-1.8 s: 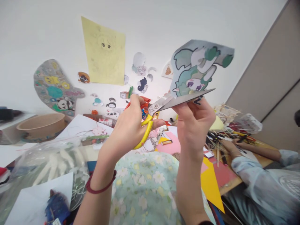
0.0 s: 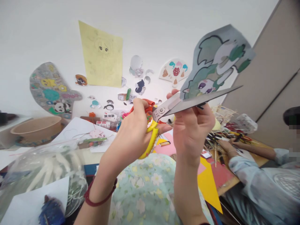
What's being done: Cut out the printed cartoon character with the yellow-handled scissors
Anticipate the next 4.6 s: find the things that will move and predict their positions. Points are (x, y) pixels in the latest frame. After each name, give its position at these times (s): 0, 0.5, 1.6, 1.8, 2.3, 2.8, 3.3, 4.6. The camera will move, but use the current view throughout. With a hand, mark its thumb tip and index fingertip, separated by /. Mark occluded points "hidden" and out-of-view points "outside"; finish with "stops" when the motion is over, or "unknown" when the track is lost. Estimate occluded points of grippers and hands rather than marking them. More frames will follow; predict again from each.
scissors with yellow and red handles: (160, 112) (159, 112) (161, 117) (161, 118) (162, 119) (161, 120) (160, 119) (159, 116)
paper printed with green cartoon character: (216, 67) (213, 68) (211, 80) (211, 79) (207, 83) (205, 84) (207, 81) (212, 79)
left hand: (164, 124)/(150, 112) (160, 123)/(149, 114) (161, 129)/(148, 118) (163, 129)/(148, 117) (164, 130)/(148, 117) (162, 130)/(147, 120) (159, 130)/(147, 118) (158, 127)/(145, 117)
right hand: (180, 104)/(185, 98) (180, 105)/(183, 98) (186, 115)/(192, 112) (186, 115)/(193, 114) (187, 117)/(196, 111) (186, 117)/(196, 109) (186, 116)/(195, 111) (190, 109)/(194, 106)

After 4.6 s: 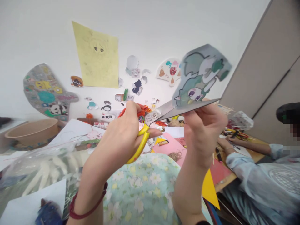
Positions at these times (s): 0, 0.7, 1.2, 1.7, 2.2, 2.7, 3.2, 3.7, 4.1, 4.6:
paper printed with green cartoon character: (202, 78) (204, 94) (193, 112) (195, 114) (197, 114) (200, 115) (204, 116) stops
left hand: (153, 126)/(140, 117) (152, 122)/(135, 115) (155, 122)/(134, 114) (150, 126)/(135, 114) (158, 127)/(134, 117) (151, 123)/(135, 118) (153, 126)/(134, 116) (142, 125)/(134, 117) (142, 125)/(135, 120) (149, 127)/(134, 122)
right hand: (182, 109)/(185, 106) (180, 107)/(182, 103) (170, 110)/(175, 109) (173, 108)/(176, 111) (173, 108)/(178, 112) (173, 110)/(178, 113) (176, 111)/(181, 113) (177, 112)/(182, 113) (177, 113)/(182, 113) (177, 114)/(182, 115)

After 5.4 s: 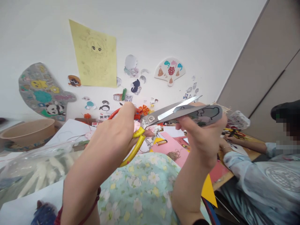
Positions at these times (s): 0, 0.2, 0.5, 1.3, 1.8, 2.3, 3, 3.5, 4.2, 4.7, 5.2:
scissors with yellow and red handles: (151, 119) (151, 118) (148, 116) (146, 112) (148, 112) (146, 116) (146, 119) (147, 120) (147, 120) (148, 111) (150, 112)
paper printed with green cartoon character: (203, 116) (204, 113) (200, 112) (177, 117) (177, 117) (181, 117) (185, 119) (187, 119) (187, 119) (174, 117) (168, 111)
left hand: (146, 126)/(133, 125) (143, 125)/(132, 123) (146, 124)/(131, 120) (146, 123)/(127, 112) (141, 122)/(128, 113) (146, 124)/(129, 115) (140, 131)/(128, 121) (138, 133)/(126, 119) (141, 131)/(127, 120) (150, 122)/(128, 115) (148, 121)/(131, 119)
right hand: (176, 114)/(180, 116) (182, 109)/(182, 120) (183, 106)/(184, 126) (175, 108)/(175, 113) (173, 107)/(172, 111) (172, 112)/(172, 110) (172, 117)/(174, 116) (173, 118)/(173, 116) (173, 116)/(174, 117) (172, 106)/(170, 109) (171, 105)/(170, 108)

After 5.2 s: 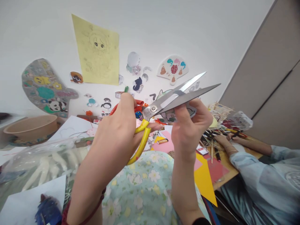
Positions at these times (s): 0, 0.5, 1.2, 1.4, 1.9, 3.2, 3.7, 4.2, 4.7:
scissors with yellow and red handles: (153, 109) (153, 109) (151, 110) (150, 111) (138, 113) (132, 90) (123, 89) (149, 100) (161, 106)
paper printed with green cartoon character: (173, 109) (173, 108) (173, 110) (173, 111) (164, 109) (160, 97) (154, 97) (186, 91) (202, 95)
left hand: (152, 118)/(134, 116) (154, 123)/(134, 117) (155, 124)/(131, 117) (154, 125)/(130, 118) (139, 118)/(125, 113) (148, 104)/(131, 103) (144, 100)/(123, 101) (161, 111)/(141, 103) (167, 114)/(150, 109)
right hand: (176, 102)/(176, 106) (176, 101)/(174, 105) (176, 103)/(175, 107) (173, 103)/(174, 104) (158, 103)/(159, 105) (148, 103)/(150, 104) (143, 108)/(145, 109) (169, 94)/(169, 93) (177, 94)/(176, 89)

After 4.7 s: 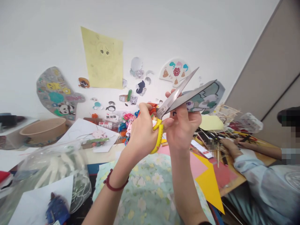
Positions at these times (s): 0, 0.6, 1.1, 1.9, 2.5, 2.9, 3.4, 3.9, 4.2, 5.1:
scissors with yellow and red handles: (163, 110) (164, 110) (164, 110) (163, 111) (164, 111) (162, 110) (161, 113) (160, 114) stops
paper printed with green cartoon character: (202, 100) (204, 101) (205, 101) (205, 101) (206, 101) (206, 101) (214, 94) (216, 89) (213, 90) (222, 85)
left hand: (169, 117)/(152, 113) (168, 118)/(153, 113) (168, 118)/(153, 113) (167, 118)/(153, 114) (168, 118)/(153, 115) (167, 118)/(152, 115) (164, 122)/(149, 115) (163, 124)/(145, 116) (167, 124)/(145, 117) (160, 126)/(143, 116)
right hand: (178, 99)/(177, 94) (179, 100)/(178, 93) (178, 100)/(179, 94) (180, 100)/(180, 94) (179, 100)/(179, 94) (179, 99)/(178, 95) (184, 104)/(186, 106) (185, 107)/(187, 109) (181, 106)/(184, 105) (183, 105)/(186, 102)

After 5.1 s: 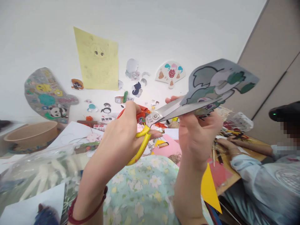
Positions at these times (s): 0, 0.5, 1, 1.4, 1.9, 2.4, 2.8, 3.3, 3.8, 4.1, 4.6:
scissors with yellow and red handles: (155, 117) (158, 116) (162, 116) (162, 117) (161, 117) (158, 117) (159, 120) stops
paper printed with green cartoon character: (215, 86) (223, 84) (219, 90) (219, 91) (222, 91) (231, 87) (235, 86) (237, 86) (237, 86) (236, 85) (233, 85)
left hand: (155, 128)/(139, 118) (159, 127)/(143, 118) (161, 125)/(149, 119) (162, 124)/(150, 119) (158, 128)/(149, 120) (157, 127)/(145, 121) (158, 130)/(144, 118) (159, 130)/(145, 120) (158, 130)/(147, 121) (159, 131)/(147, 122) (159, 131)/(146, 125)
right hand: (178, 107)/(181, 103) (181, 104)/(183, 100) (181, 99)/(179, 97) (181, 100)/(178, 94) (180, 101)/(181, 96) (180, 104)/(184, 106) (185, 110)/(189, 120) (185, 110)/(189, 116) (184, 110)/(188, 114) (185, 109)/(188, 110) (184, 109)/(188, 110)

